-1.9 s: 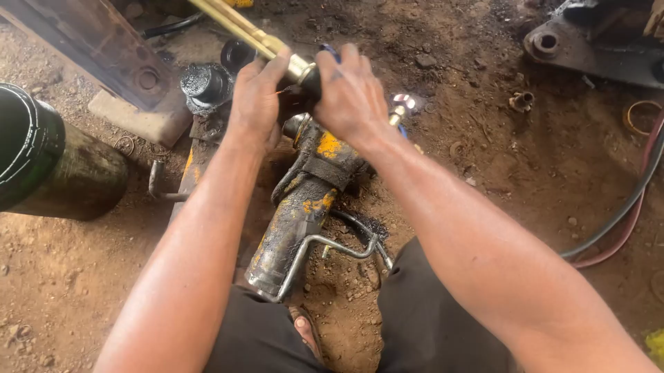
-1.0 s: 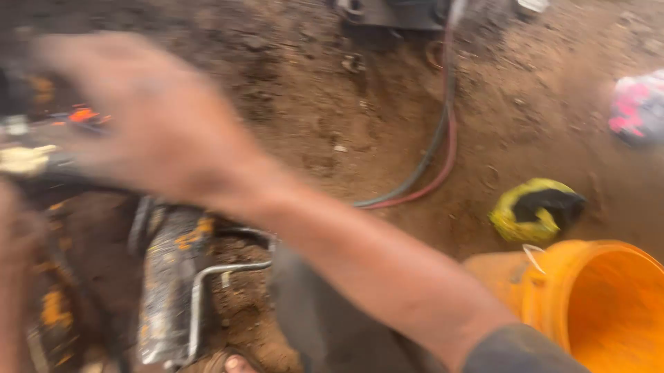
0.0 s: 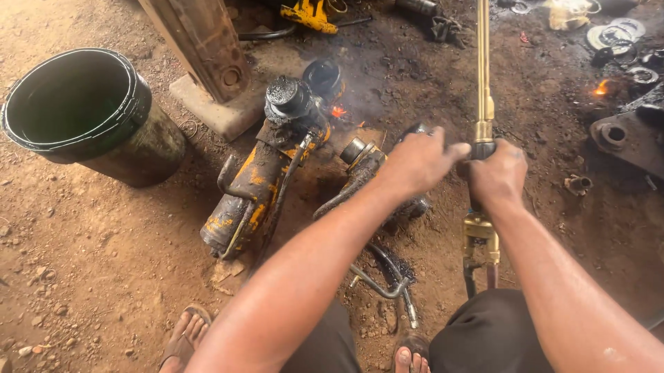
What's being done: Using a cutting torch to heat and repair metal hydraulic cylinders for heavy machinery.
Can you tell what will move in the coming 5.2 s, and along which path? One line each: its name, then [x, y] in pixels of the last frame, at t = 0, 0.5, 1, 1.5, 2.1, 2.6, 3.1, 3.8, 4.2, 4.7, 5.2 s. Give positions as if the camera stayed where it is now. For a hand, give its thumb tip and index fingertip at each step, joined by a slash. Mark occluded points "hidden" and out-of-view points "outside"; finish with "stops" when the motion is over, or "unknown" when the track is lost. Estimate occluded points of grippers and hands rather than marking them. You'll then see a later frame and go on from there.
brass cutting torch: [482, 145] [480, 141] [484, 138] [483, 140] [482, 145] [490, 154] [522, 151] [521, 147] [469, 143] [420, 158] [375, 157]
small steel pot: hidden [245, 55] [245, 55] [245, 55] [279, 54] [260, 76] [394, 167] [390, 130] [152, 173] [168, 270] [78, 235]
left hand: [467, 143]/[436, 143] [449, 151]/[424, 152] [362, 169]/[357, 164] [352, 157]/[337, 123] [261, 54]/[253, 5] [271, 87]/[242, 66] [396, 168]/[390, 164] [399, 138]/[391, 143] [141, 169]/[126, 175] [172, 267]/[158, 267] [314, 149]/[314, 147]
right hand: [464, 165]/[476, 163] [457, 163]/[477, 159] [459, 160]/[479, 158] [460, 163]/[478, 161] [458, 171]/[481, 163] [464, 177]/[484, 172] [490, 170]/[512, 166] [488, 166]/[507, 165] [446, 168]/[466, 159] [407, 188]/[420, 168] [370, 179]/[375, 169]

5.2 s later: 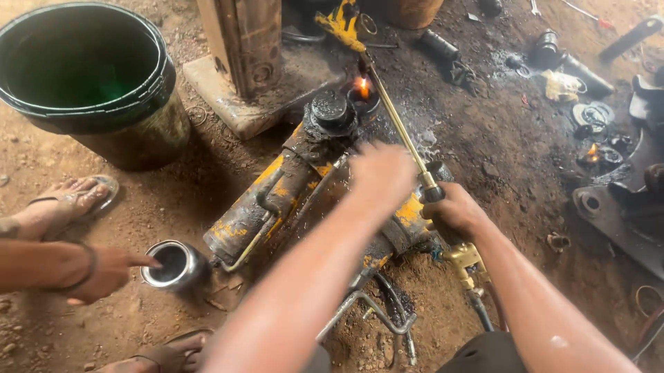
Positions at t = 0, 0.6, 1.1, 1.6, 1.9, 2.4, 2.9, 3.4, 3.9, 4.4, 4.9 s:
left hand: [400, 174]/[393, 171] [428, 181]/[425, 182] [429, 182]/[426, 180] [431, 183]/[427, 182] [431, 183]/[427, 182] [434, 184]/[428, 181] [435, 185]/[427, 181] [435, 184]/[431, 184] [434, 184]/[428, 181] [433, 184]/[427, 183] [429, 185]/[424, 182]
right hand: [424, 210]/[424, 201] [429, 212]/[427, 209] [430, 210]/[435, 212] [425, 206]/[433, 201] [432, 210]/[437, 212] [433, 209]/[437, 213] [434, 209]/[437, 213] [434, 209]/[437, 213] [425, 210]/[440, 211] [421, 209]/[438, 212] [421, 212]/[433, 207]

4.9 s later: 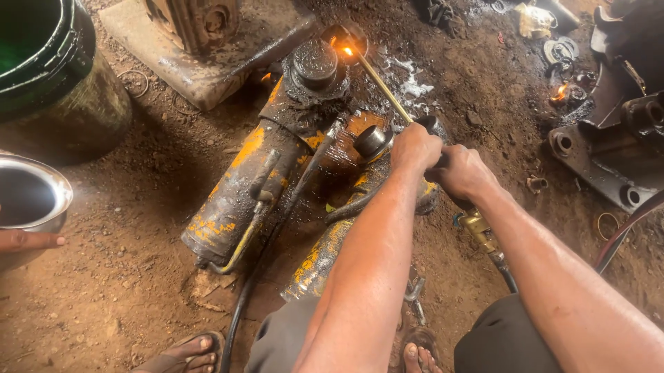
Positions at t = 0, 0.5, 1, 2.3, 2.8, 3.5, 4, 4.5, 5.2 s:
left hand: [432, 142]/[423, 138] [433, 143]/[419, 141] [435, 144]/[416, 143] stops

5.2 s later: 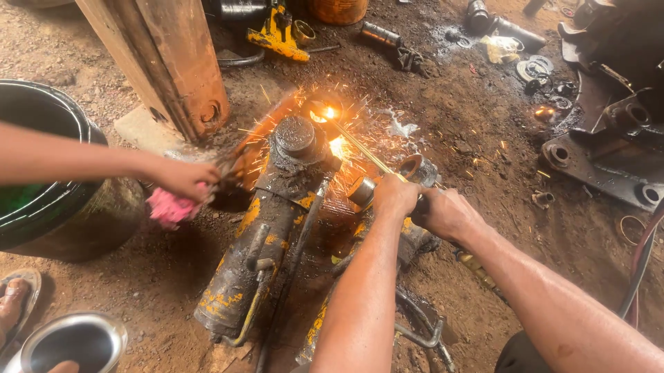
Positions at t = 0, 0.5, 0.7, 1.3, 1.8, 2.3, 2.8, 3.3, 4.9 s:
brass cutting torch: [417, 197] [414, 195] [414, 196] [415, 197] [414, 198] [414, 199] [409, 196] [373, 207] [306, 208]
left hand: [420, 189]/[401, 187] [416, 188]/[402, 189] [414, 188]/[401, 188] [414, 189]/[401, 190] [410, 190]/[394, 188] [411, 190]/[397, 191] [413, 186]/[400, 182] [570, 322]/[554, 315] [290, 141]/[293, 158]
right hand: [414, 216]/[418, 202] [413, 215]/[417, 201] [413, 214]/[415, 200] [412, 215]/[415, 199] [412, 216]/[414, 201] [413, 214]/[414, 200] [407, 213]/[411, 197] [506, 269]/[517, 244] [515, 147]/[508, 163]

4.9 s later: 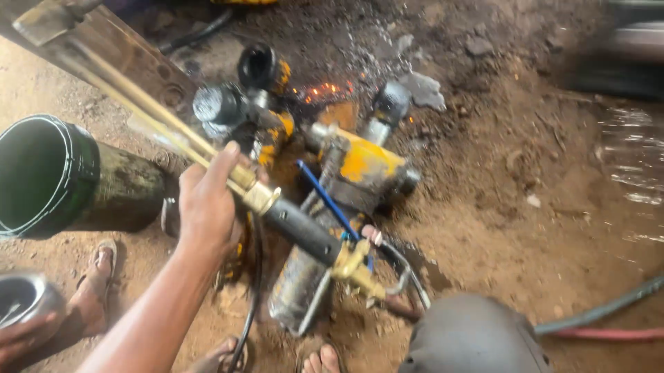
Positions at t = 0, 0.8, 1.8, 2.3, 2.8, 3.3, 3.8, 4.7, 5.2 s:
brass cutting torch: [270, 204] [221, 176] [222, 180] [236, 170] [360, 130] [407, 85] [401, 84] [443, 162] [394, 139]
left hand: [230, 148]/[243, 161] [187, 137]/[200, 147] [191, 141]/[206, 153] [213, 121]/[228, 135] [322, 78]/[334, 97] [331, 202]/[337, 194] [301, 190]/[311, 181] unknown
right hand: [530, 53]/[543, 75] [263, 90]/[245, 86] [258, 32]/[247, 30] [238, 175]/[239, 130] [361, 160]/[367, 136] [396, 118]/[413, 116] [392, 120]/[410, 118] [362, 86]/[382, 85] [345, 113]/[370, 82]

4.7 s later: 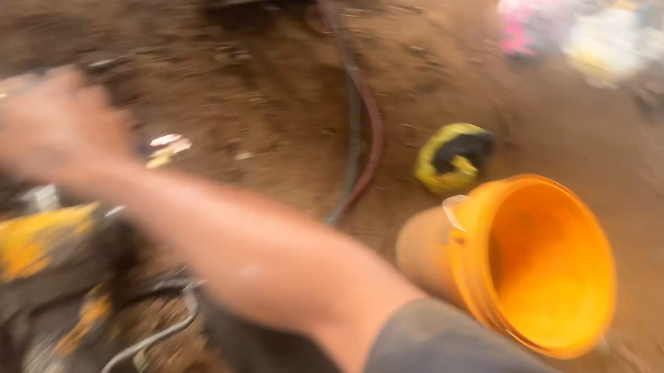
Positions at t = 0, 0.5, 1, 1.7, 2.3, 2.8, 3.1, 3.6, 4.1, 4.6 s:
brass cutting torch: [156, 155] [139, 176] [61, 192] [96, 162] [68, 140] [100, 100] [93, 97] [91, 98] [91, 93] [123, 102]
dark rag: hidden hidden hidden [114, 132] [96, 148] outside outside outside outside outside
right hand: [11, 132]/[39, 124] [63, 182]/[67, 142] [411, 98]/[425, 100] [110, 118]/[103, 122] [116, 195]/[123, 162] [122, 139]/[130, 124] [110, 139]/[121, 117] [109, 145]/[116, 114] [106, 137]/[114, 115] [138, 146]/[144, 118]

